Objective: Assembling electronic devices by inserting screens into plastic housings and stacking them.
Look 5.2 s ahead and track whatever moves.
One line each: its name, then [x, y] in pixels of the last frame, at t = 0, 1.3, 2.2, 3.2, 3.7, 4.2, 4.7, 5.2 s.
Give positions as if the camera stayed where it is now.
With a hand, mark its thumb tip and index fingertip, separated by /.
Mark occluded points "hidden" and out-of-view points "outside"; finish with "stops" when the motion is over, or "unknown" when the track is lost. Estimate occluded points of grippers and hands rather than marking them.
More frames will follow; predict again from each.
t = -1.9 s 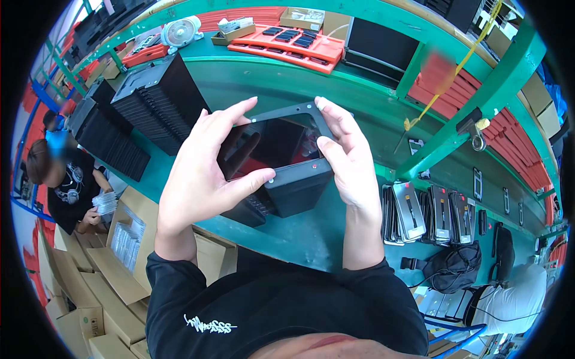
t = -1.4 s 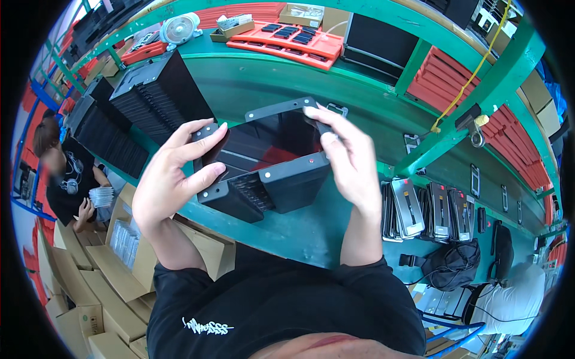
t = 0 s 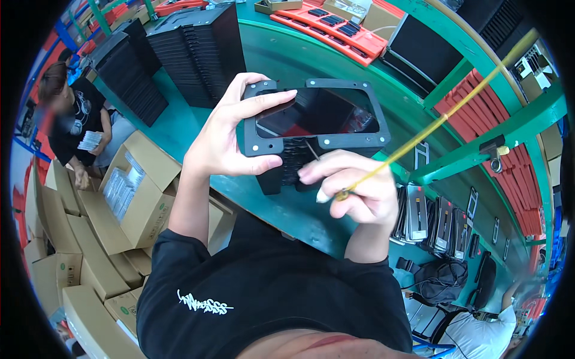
black plastic fixture tray: [314, 117] [228, 161] stops
phone screen panel: [314, 113] [226, 151] [226, 151] [226, 151] [226, 151] hidden hidden hidden
phone screen panel: hidden hidden hidden [341, 218] [318, 199] [306, 90] [328, 104] [318, 112]
silver phone housing frame: hidden [355, 50] [318, 116] [318, 116] [318, 116] [318, 116] [318, 116] hidden
metal pick on a yellow elastic cord: [319, 160] [456, 142] stops
left hand: [273, 167]/[289, 97] [241, 172]/[217, 103] [224, 174]/[202, 92] [331, 237]/[345, 200] [288, 201]/[326, 197] [291, 127]/[280, 54] [322, 127]/[328, 62] [309, 135]/[316, 62]
right hand: [344, 222]/[325, 200] [367, 65]/[373, 69] [405, 160]/[403, 157] [363, 212]/[355, 212] [364, 201]/[362, 184] [375, 156]/[372, 137] [387, 112]/[379, 85] [366, 121]/[364, 85]

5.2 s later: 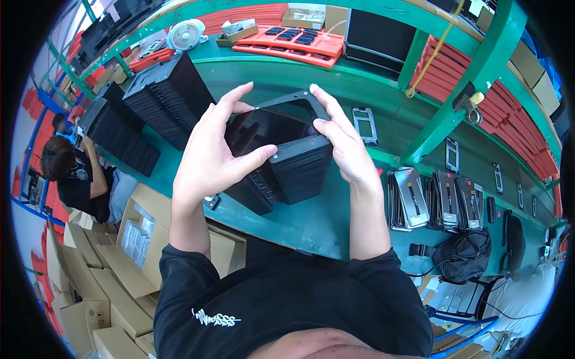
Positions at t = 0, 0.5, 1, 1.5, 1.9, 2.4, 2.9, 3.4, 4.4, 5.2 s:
black plastic fixture tray: [274, 135] [274, 135] [274, 135] [274, 135] [274, 135] [264, 121] [216, 172] [219, 175] hidden [214, 197]
phone screen panel: [272, 127] [273, 129] [271, 131] [271, 131] [271, 131] [262, 114] [215, 168] [219, 173] hidden [210, 191]
silver phone housing frame: [364, 126] [364, 126] [364, 126] [364, 126] hidden hidden hidden hidden [255, 143] [274, 138]
metal pick on a yellow elastic cord: [409, 95] [409, 95] [409, 95] [354, 104] [281, 167] [270, 146] [437, 170] [428, 127] stops
left hand: [266, 150]/[252, 85] [229, 153]/[225, 107] [240, 183]/[242, 127] [244, 192]/[243, 126] [246, 187]/[245, 124] [228, 156]/[235, 113] [218, 191]/[205, 168] [220, 203]/[204, 177] [254, 186]/[237, 137] [291, 246]/[314, 231]
right hand: [319, 121]/[311, 88] [344, 118]/[334, 98] [387, 98]/[396, 83] [355, 101]/[354, 85] [284, 173]/[280, 176] [302, 165]/[292, 154] [458, 163]/[441, 190] [332, 111]/[337, 106] [280, 128]/[297, 132] [384, 222]/[387, 208]

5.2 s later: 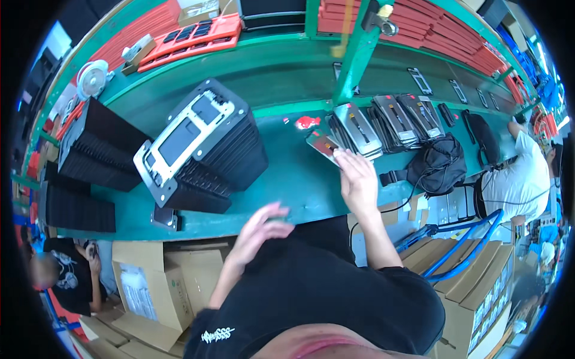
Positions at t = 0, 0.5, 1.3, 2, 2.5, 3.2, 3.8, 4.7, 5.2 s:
black plastic fixture tray: [190, 139] [190, 139] [190, 139] [190, 139] [190, 139] [190, 139] [190, 139] [190, 138] [144, 177]
phone screen panel: [329, 149] [347, 138] [276, 188] [144, 151] [191, 112] [190, 129] [188, 132] [182, 137] [140, 175]
metal pick on a yellow elastic cord: [340, 56] [340, 56] [340, 56] [340, 56] [340, 56] [340, 56] [340, 56] [203, 187] [320, 162]
left hand: [262, 230]/[278, 205] [304, 208]/[303, 175] [268, 198]/[279, 175] [141, 226]/[133, 144] [189, 139]/[165, 90] [191, 157]/[162, 99] [164, 181]/[155, 147] [189, 196]/[161, 143] [149, 190]/[135, 180]
right hand: [341, 166]/[338, 152] [349, 149]/[347, 135] [296, 118]/[302, 118] [266, 156]/[246, 154] [235, 80]/[222, 64] [229, 102]/[214, 76] [252, 79]/[238, 67] [215, 197]/[214, 193] [374, 86]/[353, 115]

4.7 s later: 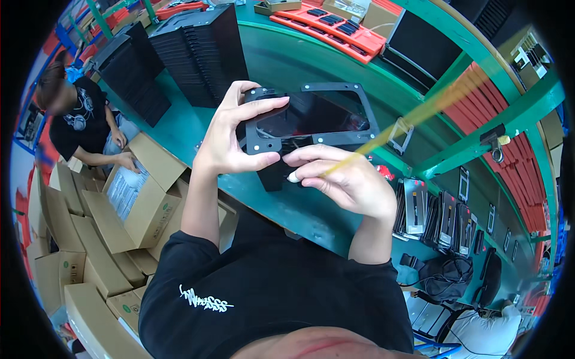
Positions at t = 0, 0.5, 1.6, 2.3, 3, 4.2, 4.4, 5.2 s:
black plastic fixture tray: [310, 117] [225, 108] [229, 137] [204, 147] stops
phone screen panel: [311, 113] [225, 104] [229, 134] [227, 135] stops
phone screen panel: hidden hidden hidden hidden [418, 203] [319, 205] [315, 197] [324, 107]
silver phone housing frame: [401, 135] [401, 135] [374, 84] [311, 117] stops
metal pick on a yellow elastic cord: [301, 169] [414, 224] [452, 151] stops
left hand: [275, 163]/[281, 99] [221, 121]/[215, 103] [225, 165]/[206, 131] [291, 180]/[277, 102] [308, 239]/[322, 231] [301, 202]/[331, 199] [289, 196]/[330, 194] [310, 127]/[307, 68]
right hand: [307, 186]/[302, 180] [473, 198]/[450, 208] [386, 97]/[390, 101] [327, 112]/[342, 112] [408, 220]/[416, 211] [379, 165]/[383, 165] [343, 222]/[334, 193] [394, 109]/[387, 94]

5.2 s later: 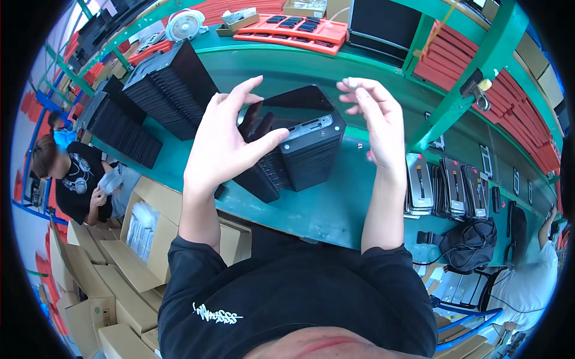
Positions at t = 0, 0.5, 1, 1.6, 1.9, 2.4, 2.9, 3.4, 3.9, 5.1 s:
black plastic fixture tray: [289, 130] [289, 130] [289, 130] [289, 130] [289, 130] [289, 130] [289, 130] [280, 129] [221, 136] [204, 168]
phone screen panel: [286, 111] [287, 118] [283, 120] [280, 123] [277, 125] [277, 125] [277, 125] [276, 125] [219, 133] hidden
silver phone housing frame: [435, 133] [435, 133] [435, 133] [435, 133] [435, 133] [435, 133] [435, 133] [435, 133] [435, 133] [374, 108]
metal pick on a yellow elastic cord: [416, 56] [416, 56] [416, 56] [416, 56] [428, 128] [267, 179] [275, 168] [262, 175] [354, 142] [442, 86]
left hand: [277, 134]/[259, 80] [283, 141]/[267, 78] [277, 142]/[261, 80] [241, 153]/[240, 121] [245, 154]/[244, 119] [255, 179]/[245, 117] [256, 179]/[246, 117] [257, 179]/[244, 118] [215, 137]/[205, 122] [257, 175]/[220, 113]
right hand: [356, 91]/[346, 79] [328, 107]/[325, 82] [324, 109]/[321, 83] [391, 95]/[385, 81] [447, 110]/[442, 106] [276, 207]/[284, 192] [290, 195]/[288, 178] [267, 216]/[269, 205] [353, 133]/[346, 140] [365, 114]/[376, 106]

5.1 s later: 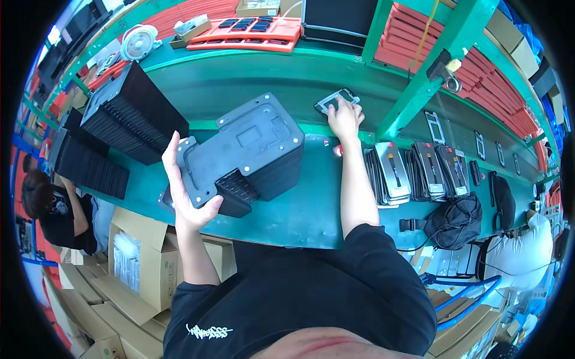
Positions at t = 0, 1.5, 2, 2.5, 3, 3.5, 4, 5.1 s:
phone screen panel: hidden hidden hidden [393, 166] [319, 216] [303, 214] [287, 211] [250, 124]
silver phone housing frame: [337, 101] [240, 140] [234, 143] [240, 142] stops
left hand: [223, 197]/[175, 137] [232, 193]/[176, 132] [227, 195]/[196, 149] [255, 252]/[272, 240] [328, 247]/[321, 200] [307, 236]/[301, 200] [268, 221]/[292, 201] [249, 151]/[226, 92]
right hand: [329, 108]/[339, 99] [257, 130]/[268, 122] [266, 133]/[275, 127] [393, 185]/[398, 178] [330, 227]/[330, 218] [321, 206]/[321, 205] [324, 170]/[321, 161] [292, 106]/[286, 89]

